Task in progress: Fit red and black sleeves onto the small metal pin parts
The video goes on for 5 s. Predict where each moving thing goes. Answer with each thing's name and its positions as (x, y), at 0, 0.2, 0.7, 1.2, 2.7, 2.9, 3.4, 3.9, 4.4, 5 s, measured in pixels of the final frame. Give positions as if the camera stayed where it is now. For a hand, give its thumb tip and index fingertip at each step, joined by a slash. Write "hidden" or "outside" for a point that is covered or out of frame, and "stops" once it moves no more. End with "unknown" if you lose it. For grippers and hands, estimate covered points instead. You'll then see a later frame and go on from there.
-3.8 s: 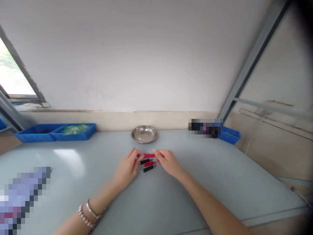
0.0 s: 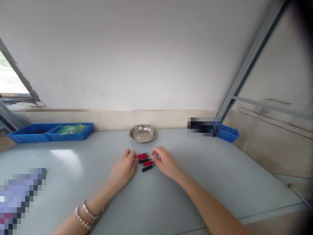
pen with red sleeve: (141, 156) (140, 155) (142, 154) (141, 155) (138, 149) stops
pen with black sleeve: (147, 168) (147, 168) (149, 169) (147, 169) (145, 158) (145, 157) (149, 156) (149, 156) (148, 156) (147, 154)
left hand: (136, 158)/(136, 160) (137, 159)/(137, 159) (146, 170)/(143, 167) (144, 171)/(144, 168) (139, 161)/(141, 162) (140, 159)/(142, 159) (145, 161)/(143, 161) (143, 160)/(143, 164) (143, 160)/(142, 165) (141, 159)/(140, 164)
right hand: (153, 157)/(152, 157) (153, 158)/(152, 158) (153, 160)/(151, 160) (153, 161)/(151, 161) (151, 157)/(151, 160) (151, 153)/(155, 163) (154, 148)/(157, 162) (155, 147)/(162, 160) (154, 149)/(162, 157) (154, 150)/(156, 156)

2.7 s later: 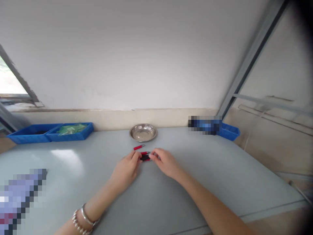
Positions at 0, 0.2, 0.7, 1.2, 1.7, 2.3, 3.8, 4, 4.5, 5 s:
right hand: (151, 156)/(152, 160) (151, 153)/(155, 162) (153, 147)/(157, 161) (155, 147)/(162, 159) (154, 148)/(163, 156) (154, 149)/(156, 155) (155, 147)/(159, 157) (154, 148)/(159, 158) (153, 149)/(155, 155) (154, 148)/(158, 158)

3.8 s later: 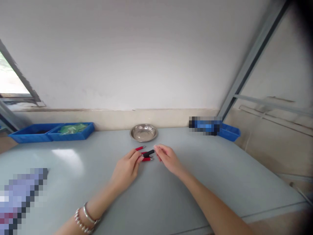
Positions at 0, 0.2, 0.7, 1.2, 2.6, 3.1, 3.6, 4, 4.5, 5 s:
pen with black sleeve: (148, 153) (148, 153) (147, 153) (148, 153) (148, 153) (147, 152) (148, 153) (149, 154) (150, 164) (148, 164)
small metal pen tip: hidden hidden hidden hidden (155, 150) (161, 148) (172, 148) (173, 149) (174, 150) (175, 151)
left hand: (142, 158)/(142, 162) (142, 158)/(142, 162) (142, 157)/(141, 163) (142, 158)/(141, 163) (142, 157)/(140, 165) (142, 157)/(139, 166) (142, 158)/(140, 166) (143, 158)/(142, 165) (145, 165)/(144, 169) (143, 167)/(140, 168)
right hand: (156, 147)/(160, 157) (155, 148)/(160, 158) (154, 149)/(156, 155) (155, 148)/(158, 158) (154, 149)/(156, 156) (161, 148)/(163, 155) (173, 147)/(175, 151) (174, 150)/(176, 152) (168, 146)/(172, 149) (154, 160)/(156, 160)

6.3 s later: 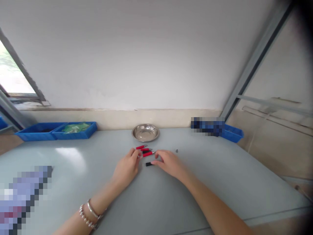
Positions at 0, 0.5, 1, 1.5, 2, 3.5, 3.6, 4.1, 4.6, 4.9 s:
right hand: (153, 161)/(156, 161) (155, 151)/(159, 161) (155, 150)/(159, 161) (156, 149)/(159, 161) (156, 149)/(160, 161) (155, 152)/(160, 160) stops

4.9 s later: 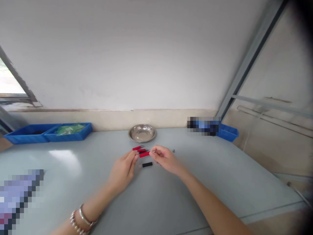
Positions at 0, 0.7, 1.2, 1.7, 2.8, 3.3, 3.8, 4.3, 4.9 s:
pen with red sleeve: (144, 155) (145, 155) (145, 154) (144, 154) (144, 155) (143, 153) (143, 158) (144, 161) (144, 163)
left hand: (137, 157)/(136, 165) (138, 157)/(138, 165) (138, 156)/(136, 165) (139, 155)/(135, 168) (139, 154)/(134, 168) (137, 153)/(134, 166) (138, 158)/(138, 162) (138, 161)/(140, 163) (136, 157)/(138, 156)
right hand: (151, 152)/(152, 157) (151, 151)/(155, 160) (152, 152)/(153, 157) (152, 153)/(150, 155) (151, 152)/(156, 160) (153, 151)/(153, 154) (170, 152)/(171, 155) stops

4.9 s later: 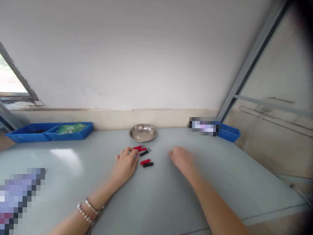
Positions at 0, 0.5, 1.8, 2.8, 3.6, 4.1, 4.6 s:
left hand: (137, 157)/(138, 155) (136, 154)/(137, 155) (140, 157)/(142, 160) (139, 156)/(138, 166) stops
right hand: (171, 152)/(173, 154) (163, 149)/(167, 155) (153, 150)/(159, 161) (151, 152)/(156, 159) stops

